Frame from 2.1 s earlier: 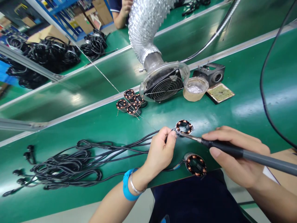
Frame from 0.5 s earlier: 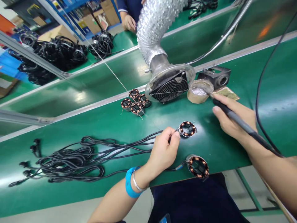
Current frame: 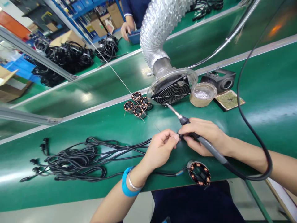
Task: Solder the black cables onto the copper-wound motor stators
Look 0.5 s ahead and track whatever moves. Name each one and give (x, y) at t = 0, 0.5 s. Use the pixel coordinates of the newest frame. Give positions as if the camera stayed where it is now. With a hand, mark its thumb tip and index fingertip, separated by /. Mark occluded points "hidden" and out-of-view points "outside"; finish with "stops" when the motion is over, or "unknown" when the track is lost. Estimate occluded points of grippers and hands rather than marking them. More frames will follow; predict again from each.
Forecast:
bunch of black cables: (88, 159) (94, 153)

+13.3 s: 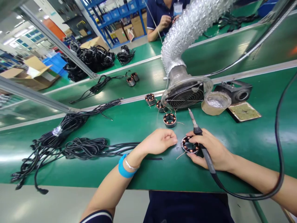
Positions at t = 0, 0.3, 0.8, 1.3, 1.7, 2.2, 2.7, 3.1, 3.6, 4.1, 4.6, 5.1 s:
soldering iron: (203, 147) (203, 148) (201, 147) (203, 147) (201, 161) (195, 157) (201, 144) (204, 140) (207, 143) (198, 150) (197, 146) (202, 148)
copper-wound motor stator: (190, 145) (191, 144) (190, 145) (191, 145) (188, 146) (189, 145) (187, 146) (190, 144) (190, 145) (188, 146) (184, 144) (186, 143)
bunch of black cables: (95, 149) (95, 149) (95, 149) (95, 149) (95, 149) (95, 149) (95, 149) (91, 148) (89, 148) (90, 149) stops
left hand: (177, 141)/(173, 145) (185, 135)/(182, 139) (184, 140)/(180, 145) (184, 154)/(181, 162) (178, 172)/(181, 142) (177, 173)/(180, 154) (156, 143)/(155, 142) (160, 140)/(161, 141) (180, 136)/(179, 142) (176, 135)/(172, 142) (177, 138)/(174, 145) (182, 140)/(175, 146)
right hand: (190, 151)/(189, 142) (191, 150)/(190, 141) (190, 149)/(190, 141) (190, 150)/(188, 140) (187, 159)/(186, 159) (187, 165)/(179, 170) (184, 141)/(182, 138) (185, 141)/(186, 131) (184, 136)/(188, 134) (175, 146)/(178, 142) (183, 138)/(176, 138) unknown

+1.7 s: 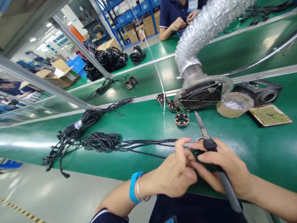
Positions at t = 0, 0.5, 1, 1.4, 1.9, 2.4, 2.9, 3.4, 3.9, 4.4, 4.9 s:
soldering iron: (217, 164) (209, 159) (219, 147) (222, 142) (226, 146) (215, 152) (214, 148) (220, 150) (226, 153) (262, 156) (256, 154)
left hand: (194, 172)/(195, 143) (189, 174)/(193, 155) (167, 141)/(166, 141) (172, 139)/(173, 140) (195, 136)/(193, 142) (189, 135)/(185, 142) (191, 138)/(186, 145) (197, 140)/(188, 146) (194, 135)/(187, 141) (192, 133)/(189, 139) (193, 133)/(189, 139)
right hand: (201, 160)/(202, 160) (200, 167)/(192, 170) (198, 142)/(197, 139) (199, 142)/(202, 132) (200, 137)/(204, 135) (189, 146)/(193, 142) (198, 139)/(190, 138) unknown

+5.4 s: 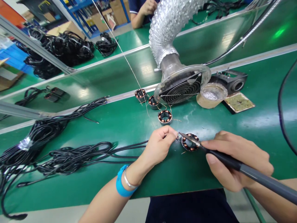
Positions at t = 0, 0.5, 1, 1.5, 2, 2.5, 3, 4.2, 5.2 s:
soldering iron: (239, 166) (241, 165) (243, 157) (210, 150) (207, 151) (225, 153) (249, 149) (250, 166) (202, 155)
left hand: (177, 132)/(174, 139) (177, 132)/(175, 139) (179, 132)/(175, 140) (179, 138)/(175, 148) (177, 136)/(173, 144) (176, 133)/(173, 143) (175, 135)/(174, 144) (177, 136)/(175, 146) (179, 143)/(178, 152)
right hand: (209, 152)/(202, 145) (212, 152)/(205, 145) (213, 144)/(214, 131) (189, 138)/(180, 137) (187, 141)/(182, 135) (202, 140)/(196, 132) (218, 141)/(213, 137) (221, 152)/(223, 137) (188, 142)/(181, 142)

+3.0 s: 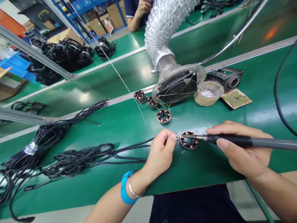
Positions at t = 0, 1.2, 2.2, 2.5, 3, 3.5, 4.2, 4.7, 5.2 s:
soldering iron: (244, 142) (244, 158) (200, 151) (204, 149) (202, 157) (205, 159) (204, 160) (202, 162) (206, 154)
left hand: (174, 133)/(174, 142) (176, 134)/(175, 144) (178, 141)/(178, 149) (176, 140)/(177, 145) (174, 141)/(175, 144) (177, 141)/(175, 147) (177, 139)/(174, 151) (178, 139)/(173, 149) (176, 139)/(175, 148)
right hand: (215, 136)/(210, 133) (218, 146)/(217, 132) (186, 139)/(179, 139) (187, 139)/(183, 136) (183, 143)/(179, 143) (191, 144)/(180, 145) (189, 146)/(178, 146) (188, 148)/(180, 145) (190, 142)/(185, 142)

